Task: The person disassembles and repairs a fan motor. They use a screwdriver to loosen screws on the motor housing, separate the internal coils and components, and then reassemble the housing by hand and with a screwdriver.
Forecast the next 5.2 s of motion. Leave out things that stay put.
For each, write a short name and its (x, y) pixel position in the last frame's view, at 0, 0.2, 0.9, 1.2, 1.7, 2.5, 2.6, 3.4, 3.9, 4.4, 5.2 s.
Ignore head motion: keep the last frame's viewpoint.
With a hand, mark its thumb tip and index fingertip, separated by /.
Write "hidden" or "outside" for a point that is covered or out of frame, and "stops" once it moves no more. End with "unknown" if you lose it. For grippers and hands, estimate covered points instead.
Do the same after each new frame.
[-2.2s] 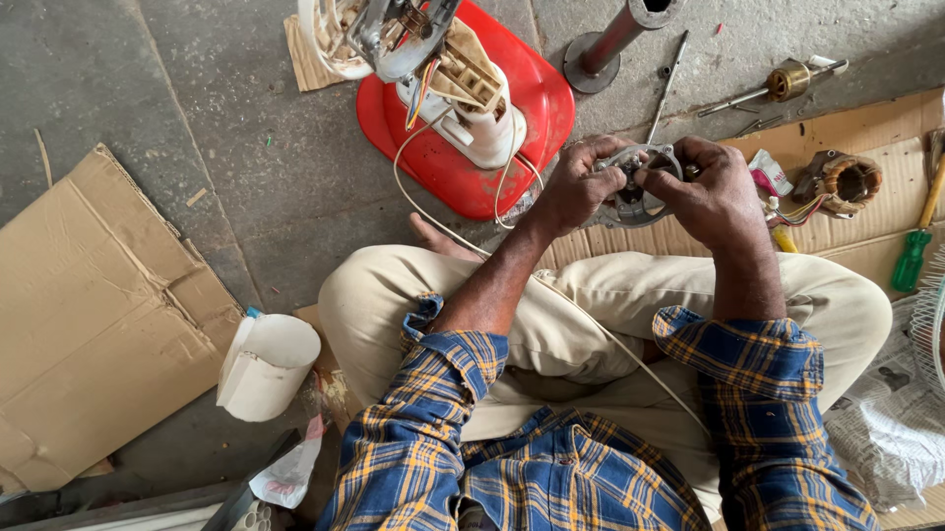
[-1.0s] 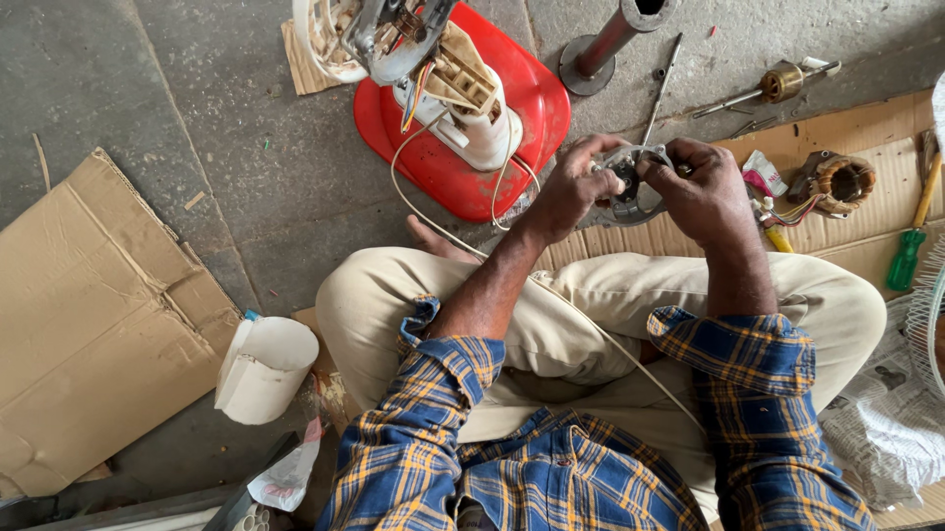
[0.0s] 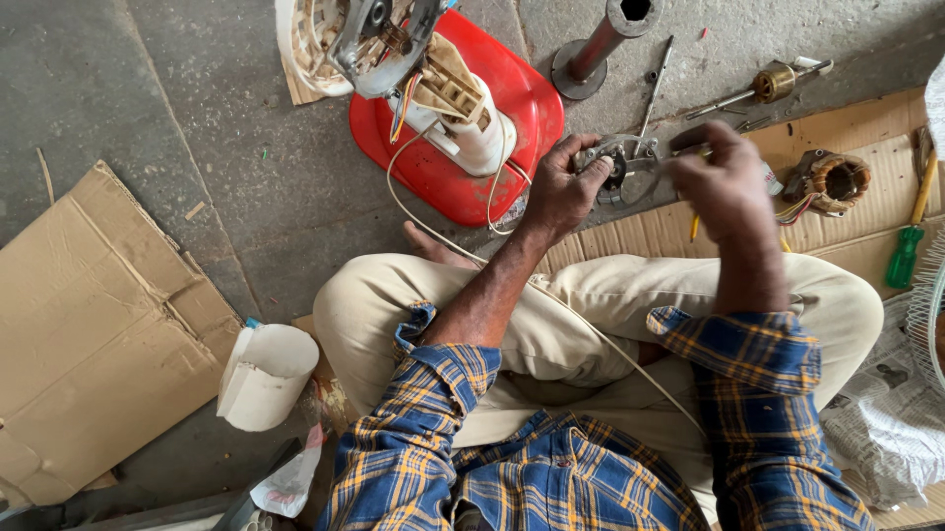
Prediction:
small yellow screwdriver: (695, 223) (718, 192) (680, 168) (656, 182) hidden hidden hidden hidden hidden hidden hidden
left hand: (607, 163)/(609, 147) (602, 156)/(604, 142) (603, 159)/(601, 143) (604, 163)/(603, 146) (607, 174)/(611, 145) (611, 181)/(610, 145) stops
right hand: (671, 167)/(675, 153) (726, 154)/(726, 140) (643, 171)/(654, 167) (632, 175)/(630, 156) (622, 167)/(622, 149) (627, 165)/(627, 156) (627, 169)/(624, 159) (633, 171)/(630, 162) (633, 172)/(631, 165) (626, 170)/(634, 170) (625, 169)/(630, 166)

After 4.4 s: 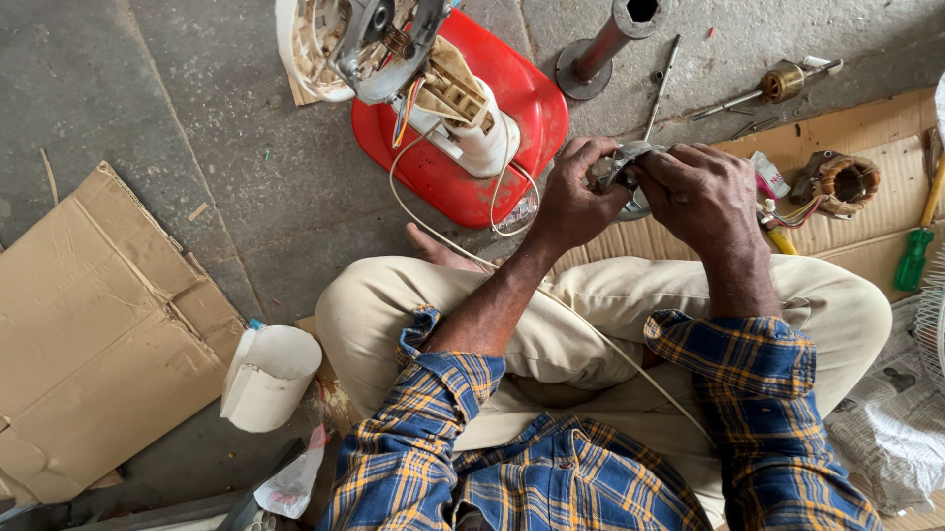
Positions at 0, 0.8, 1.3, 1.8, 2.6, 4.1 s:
grey metal motor end cover: (625, 173) (623, 171) (622, 171) (617, 163) (606, 161) (610, 155)
small yellow screwdriver: hidden hidden hidden (682, 166) (641, 156) (627, 173)
left hand: (622, 187)/(620, 147) (621, 185)/(619, 147) (620, 180)/(615, 147) (607, 165)/(593, 137) (604, 154)/(585, 136) (605, 167)/(602, 132)
right hand: (635, 170)/(642, 170) (633, 168)/(638, 165) (635, 172)/(634, 165) (664, 178)/(658, 131) (645, 163)/(671, 160) (635, 192)/(636, 177)

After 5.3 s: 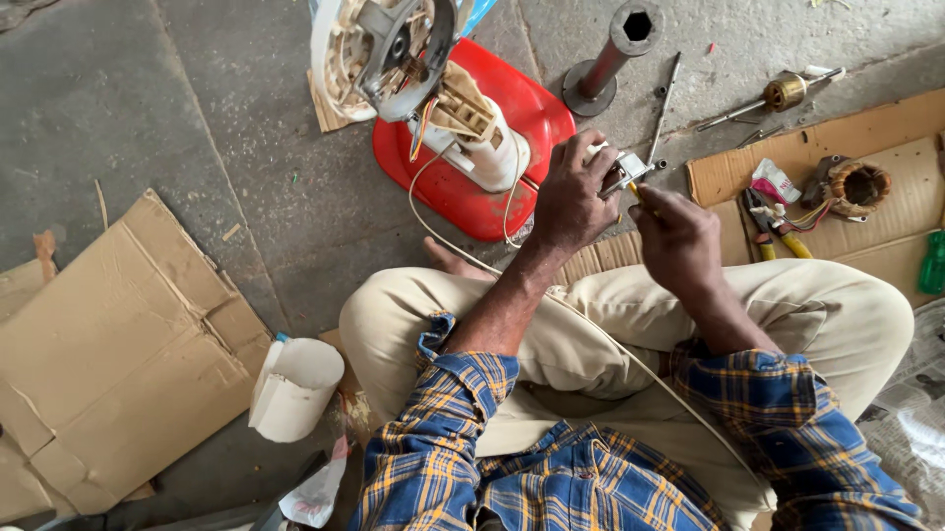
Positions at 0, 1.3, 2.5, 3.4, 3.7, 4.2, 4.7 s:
grey metal motor end cover: (623, 170) (620, 174) (599, 163) (613, 178) (604, 211) (597, 170) (598, 172)
small yellow screwdriver: (636, 192) (637, 192) (621, 178) (657, 171) (598, 187) (621, 186) (624, 183)
left hand: (614, 186)/(615, 152) (628, 200)/(621, 151) (600, 178)/(574, 125) (604, 186)/(578, 142) (615, 229)/(615, 165) (607, 173)/(571, 125) (605, 177)/(570, 129)
right hand: (643, 208)/(640, 194) (639, 202)/(631, 186) (634, 203)/(627, 181) (639, 185)/(645, 170) (619, 201)/(614, 179) (640, 215)/(636, 190) (638, 208)/(631, 184)

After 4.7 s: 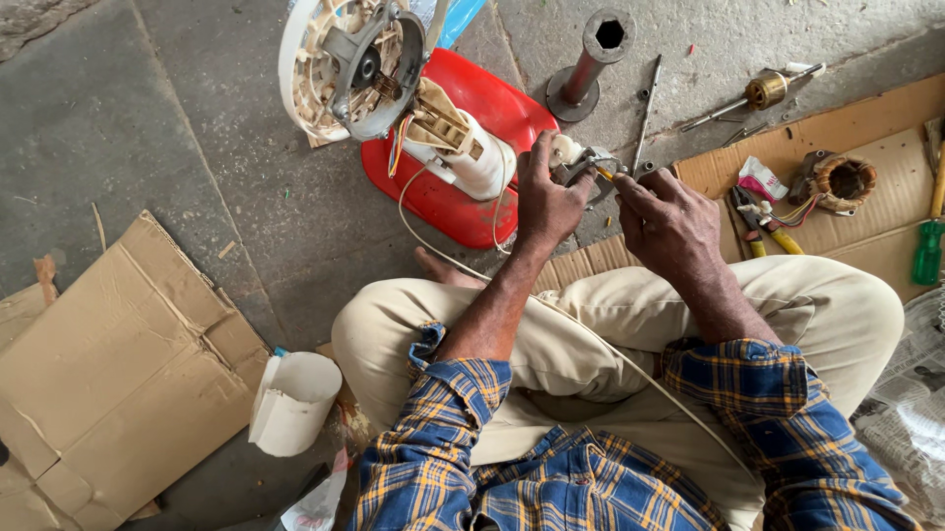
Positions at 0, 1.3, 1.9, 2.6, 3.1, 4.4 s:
small yellow screwdriver: (608, 177) (611, 188) (613, 165) (614, 167) (618, 163) (629, 180)
left hand: (594, 172)/(555, 127) (587, 169)/(552, 143) (583, 171)/(554, 152) (582, 172)/(548, 148) (580, 172)/(550, 149) (579, 172)/(541, 143)
right hand: (624, 201)/(615, 178) (624, 200)/(617, 188) (618, 201)/(613, 179) (621, 200)/(614, 179) (626, 193)/(621, 176) (642, 203)/(631, 189)

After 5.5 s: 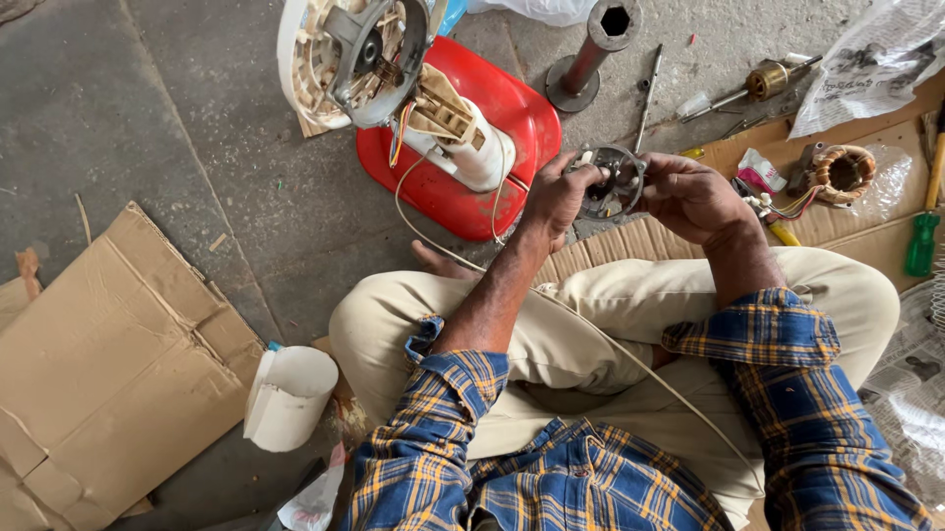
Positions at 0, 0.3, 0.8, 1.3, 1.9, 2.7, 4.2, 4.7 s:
grey metal motor end cover: (607, 181) (603, 178) (602, 173) (620, 173) (594, 178) (568, 216) (557, 214) (557, 214)
copper-wound stator: (836, 173) (836, 173) (836, 173) (836, 173) (836, 173) (836, 173) (413, 86) (395, 57)
white fan head with metal motor housing: (354, 56) (354, 56) (354, 56) (354, 56) (354, 56) (354, 56) (337, 19) (338, 19)
left hand: (600, 171)/(590, 151) (594, 168)/(595, 158) (560, 136)/(568, 130) (577, 149)/(581, 148) (570, 147)/(578, 145) (600, 226)/(552, 174) (285, 61)/outside (305, 62)/outside
right hand: (652, 182)/(628, 170) (661, 153)/(657, 159) (682, 140)/(693, 116) (618, 181)/(614, 150) (820, 95)/(787, 110) (862, 129)/(881, 136) (390, 147)/(433, 20) (373, 125)/outside

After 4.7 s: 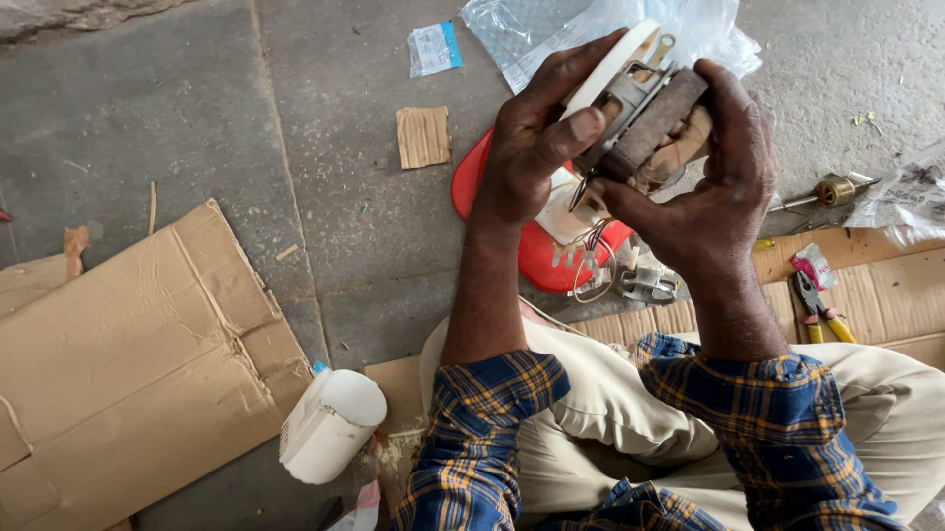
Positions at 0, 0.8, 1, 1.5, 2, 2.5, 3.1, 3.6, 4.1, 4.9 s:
copper-wound stator: (654, 130) (648, 122) (678, 123) (760, 185) (746, 187) (744, 184) (796, 200) (701, 211) (711, 226) (744, 195)
rotor with steel shaft: (834, 190) (834, 190) (834, 190) (834, 190) (837, 193) (898, 198) outside (832, 323) (781, 331) (789, 264)
white fan head with metal motor housing: (613, 89) (582, 93) (598, 85) (719, 140) (733, 150) (741, 143) (773, 161) (741, 171) (775, 186) (677, 164)
left hand: (582, 122)/(610, 55) (615, 169)/(596, 52) (625, 165)/(600, 45) (692, 221)/(639, 76) (684, 238)/(610, 95) (685, 236)/(611, 87) (725, 248)/(670, 98) (626, 275)/(587, 106) (644, 283)/(618, 124) (682, 242)/(650, 119)
right hand: (594, 184)/(703, 77) (715, 191)/(802, 84) (880, 199)/(927, 169) (854, 213)/(849, 199) (866, 195)/(862, 201) (930, 186)/(901, 186) outside (809, 366)/outside (770, 366)/(897, 344) (827, 350)/(851, 261)

